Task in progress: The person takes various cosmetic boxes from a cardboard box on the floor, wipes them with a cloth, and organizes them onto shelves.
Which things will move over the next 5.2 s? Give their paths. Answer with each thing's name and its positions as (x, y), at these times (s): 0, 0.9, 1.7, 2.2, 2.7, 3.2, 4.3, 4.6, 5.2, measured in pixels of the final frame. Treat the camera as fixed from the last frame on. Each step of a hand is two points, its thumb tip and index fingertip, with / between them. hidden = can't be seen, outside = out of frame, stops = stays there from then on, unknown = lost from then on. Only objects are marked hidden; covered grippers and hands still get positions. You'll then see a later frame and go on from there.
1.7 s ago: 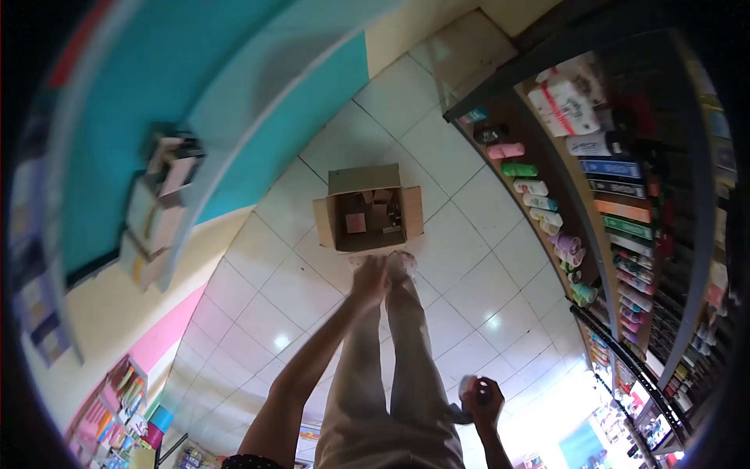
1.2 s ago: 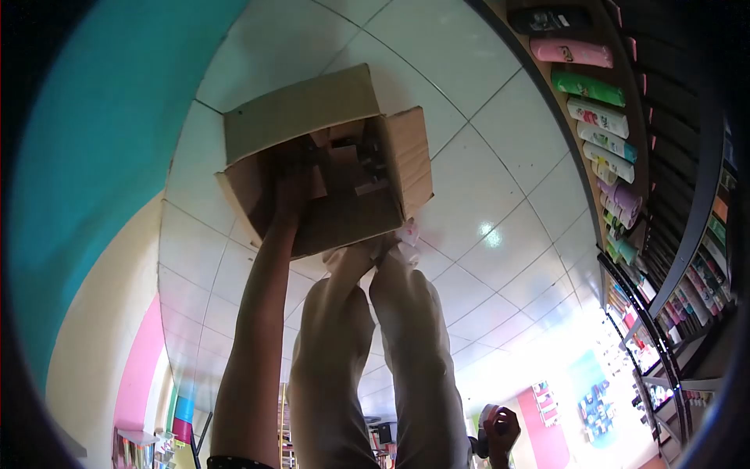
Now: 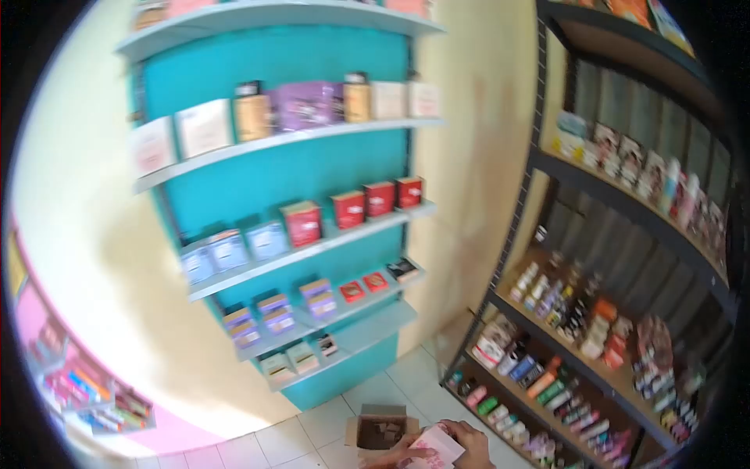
gray wiping cloth: hidden (468, 430) (369, 334) (369, 334) (361, 332) (358, 325) (376, 345) (363, 395) (369, 363)
white box with pink lettering: (435, 449) (435, 415) (357, 339) (351, 334) (348, 333) (347, 329) stops
round pink compact: hidden hidden (370, 431) (366, 429) (367, 430) (365, 432) (366, 420) (363, 402) (357, 364)
left hand: (427, 453)/(432, 443) (421, 409)/(427, 403) (372, 430)/(379, 431) (372, 432)/(375, 430) (373, 436)/(375, 432) (371, 438)/(374, 434) (369, 425)/(364, 421) (362, 401)/(361, 399) (350, 365)/(347, 360)
right hand: (446, 445)/(447, 421) (451, 439)/(458, 417) (368, 346)/(361, 326) (364, 341)/(354, 323) (360, 341)/(351, 320) (356, 331)/(353, 315) (372, 332)/(375, 325) (374, 406)/(362, 397) (360, 371)/(360, 355)

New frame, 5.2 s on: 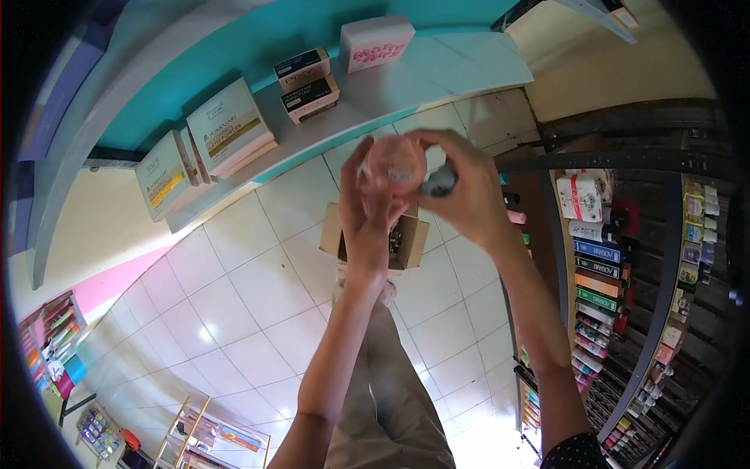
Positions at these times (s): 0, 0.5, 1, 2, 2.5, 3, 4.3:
gray wiping cloth: (441, 181) (443, 122) (448, 372) (433, 396) (478, 337) (490, 364) (476, 380)
round pink compact: (395, 164) (390, 82) stops
small beige and black cosmetic box: hidden hidden (396, 230) (396, 231) (507, 321) (503, 93) (435, 37)
left hand: (379, 175)/(366, 144) (373, 213)/(362, 189) (378, 275)/(370, 256) (388, 244)/(378, 229) (475, 351)/(476, 311) (486, 87)/(466, 56) (527, 111)/(543, 78)
right hand: (405, 195)/(417, 141) (410, 113)/(429, 67) (440, 365)/(447, 356) (445, 389)/(444, 385) (483, 354)/(483, 334) (497, 373)/(498, 358) (481, 386)/(485, 372)

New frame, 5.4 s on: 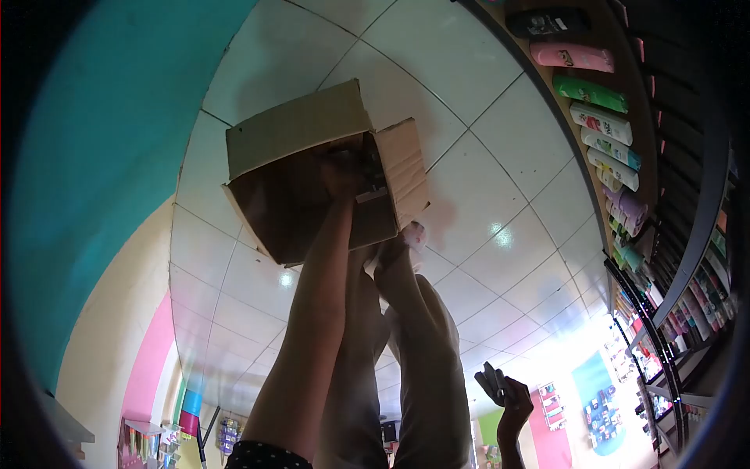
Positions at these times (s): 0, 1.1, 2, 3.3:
gray wiping cloth: (492, 383) outside hidden (506, 426)
left hand: (355, 154)/(340, 148) outside outside (329, 288)/(309, 255)
right hand: (508, 394)/(508, 379) outside unknown

